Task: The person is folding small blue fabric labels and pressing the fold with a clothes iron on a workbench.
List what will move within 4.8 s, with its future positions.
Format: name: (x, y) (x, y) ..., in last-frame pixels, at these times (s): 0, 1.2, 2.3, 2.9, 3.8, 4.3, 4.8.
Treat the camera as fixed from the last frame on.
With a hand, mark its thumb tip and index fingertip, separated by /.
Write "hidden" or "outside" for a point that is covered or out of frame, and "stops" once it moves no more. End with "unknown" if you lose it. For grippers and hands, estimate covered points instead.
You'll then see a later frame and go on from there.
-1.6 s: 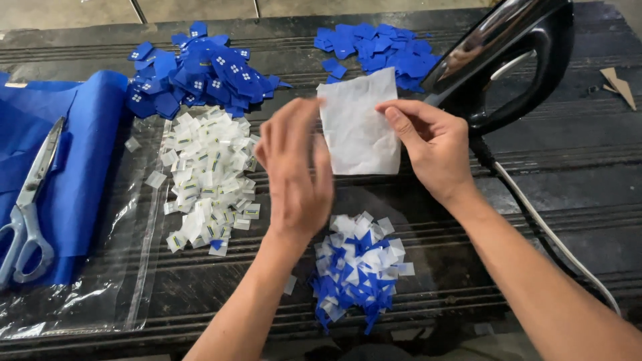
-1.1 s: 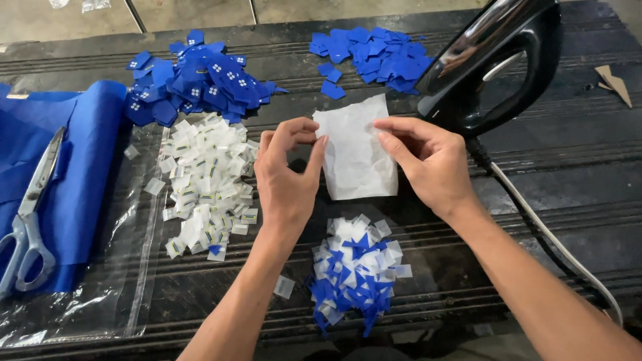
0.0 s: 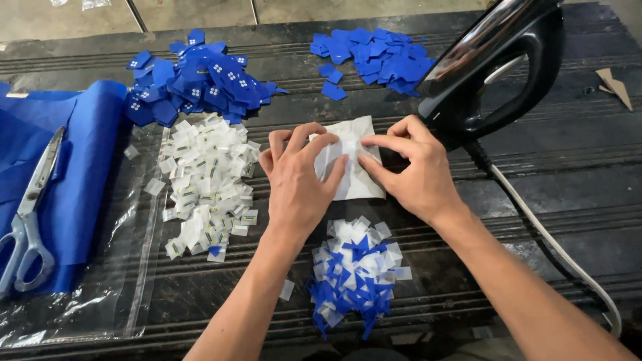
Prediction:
black clothes iron: (496, 72) (479, 43) (443, 157) (440, 156) (449, 156) (452, 83) (490, 60)
right hand: (362, 156)/(362, 140) (500, 59)/(509, 68) (412, 115)/(459, 105) (406, 116)/(451, 124) (415, 118)/(464, 128) (496, 25)/(510, 76) (569, 45)/(530, 74)

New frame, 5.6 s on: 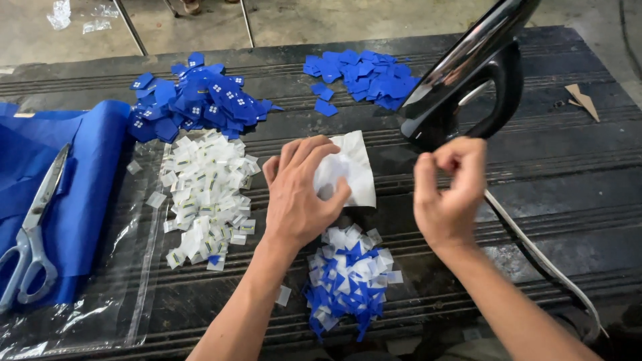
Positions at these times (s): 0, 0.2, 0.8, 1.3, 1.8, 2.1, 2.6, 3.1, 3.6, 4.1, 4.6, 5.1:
white pressing cloth: (343, 170) (347, 169) (340, 149) (336, 143) (302, 135) (287, 145) (285, 145) (287, 151) (287, 151) (287, 151) (287, 151) (312, 151)
left hand: (343, 184)/(339, 156) (375, 208)/(347, 160) (342, 169)/(346, 160) (330, 157)/(337, 155) (297, 157)/(302, 136) (322, 167)/(305, 156) (318, 156)/(313, 139) (333, 170)/(334, 132) (334, 169)/(336, 130) (336, 169)/(327, 127) stops
right hand: (427, 151)/(440, 170) (396, 159)/(408, 152) (385, 163)/(385, 159) (355, 172)/(351, 165) (353, 173)/(350, 167) (353, 173)/(351, 166) (349, 163)/(351, 147) (347, 171)/(343, 150) (347, 168)/(345, 153) (347, 165)/(346, 155) (347, 165)/(348, 155) (345, 168)/(345, 160)

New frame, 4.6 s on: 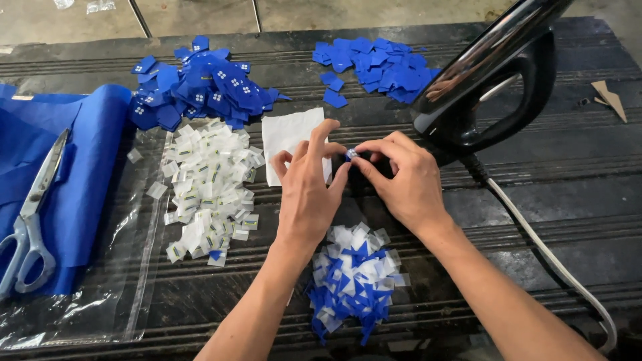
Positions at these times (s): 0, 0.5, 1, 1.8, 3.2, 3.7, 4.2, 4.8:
white pressing cloth: (294, 145) (320, 145) stops
left hand: (346, 166)/(338, 124) (345, 166)/(338, 123) (344, 167)/(328, 118) (343, 164)/(333, 122) (343, 163)/(325, 118) stops

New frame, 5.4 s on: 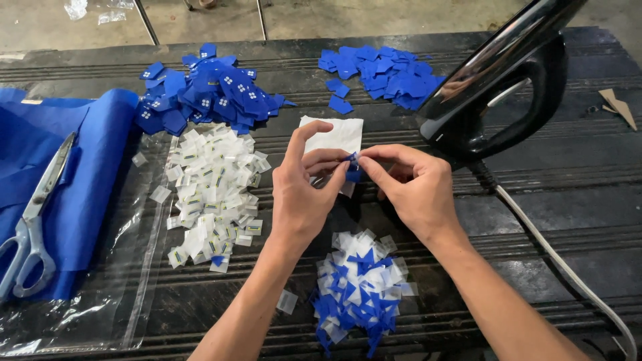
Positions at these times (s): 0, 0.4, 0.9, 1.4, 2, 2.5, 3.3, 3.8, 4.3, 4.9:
white pressing cloth: (329, 152) (329, 152) (329, 152) (329, 152) (329, 152) (329, 152) (306, 145) (307, 137) stops
small blue fabric label: (352, 165) (350, 160) (337, 153) (337, 152) hidden hidden hidden hidden hidden hidden
small blue fabric label: (340, 105) (340, 105) (340, 105) (340, 105) (340, 105) (340, 105) (337, 103) (356, 163) stops
small clear transfer film: (357, 158) (370, 153) hidden hidden hidden hidden hidden hidden hidden hidden
left hand: (346, 166)/(330, 123) (342, 162)/(323, 122) (328, 153)/(309, 122) (328, 153)/(304, 121) (265, 103)/(253, 89) (285, 106)/(286, 103) (320, 144)/(319, 147) (314, 155)/(316, 140) (321, 157)/(319, 140) (257, 164)/(244, 145)
right hand: (363, 162)/(359, 152) (376, 150)/(372, 143) (350, 226)/(340, 226) (356, 228)/(346, 223) (367, 165)/(369, 157) (364, 167)/(366, 162) (333, 135)/(343, 114) (364, 167)/(358, 157) (355, 167)/(357, 155) (359, 159)/(360, 147)

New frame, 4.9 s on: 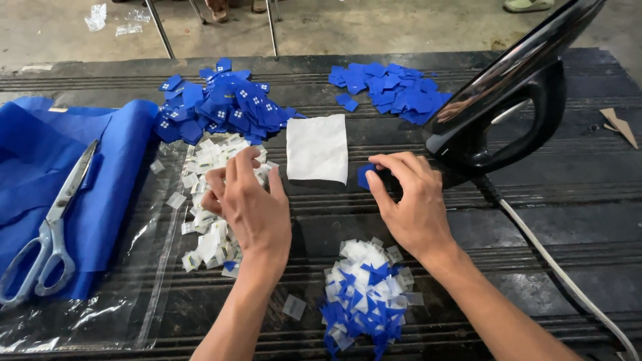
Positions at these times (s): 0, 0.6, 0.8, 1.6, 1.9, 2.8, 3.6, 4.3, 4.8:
left hand: (270, 173)/(259, 155) (263, 172)/(252, 154) (260, 173)/(251, 153) (258, 172)/(244, 144) (258, 171)/(243, 144) (265, 181)/(240, 149) (270, 169)/(256, 154) (266, 169)/(259, 147) (367, 178)/(370, 148)
right hand: (369, 171)/(369, 160) (371, 171)/(371, 161) (371, 173)/(372, 162) (372, 173)/(372, 161) (373, 172)/(373, 161) (375, 171)/(372, 161) (373, 172)/(372, 162) (374, 171)/(374, 161) (376, 172)/(369, 175)

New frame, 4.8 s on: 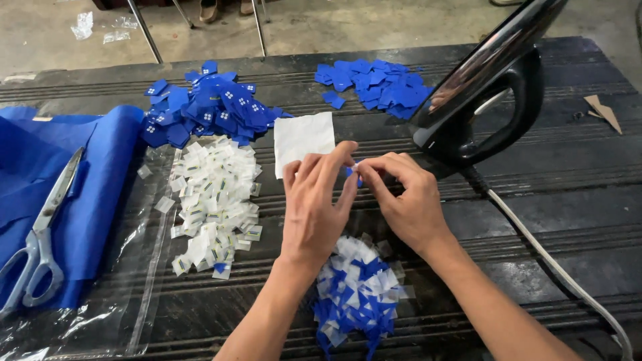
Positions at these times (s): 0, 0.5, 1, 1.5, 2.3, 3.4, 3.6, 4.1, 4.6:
left hand: (353, 173)/(354, 143) (352, 172)/(349, 141) (347, 170)/(335, 138) (334, 166)/(333, 148) (350, 180)/(347, 172) stops
right hand: (361, 167)/(355, 171) (356, 171)/(356, 171) (351, 177)/(355, 165) (358, 172)/(356, 163) (360, 172)/(354, 165) (366, 160)/(359, 147) (360, 171)/(354, 152) stops

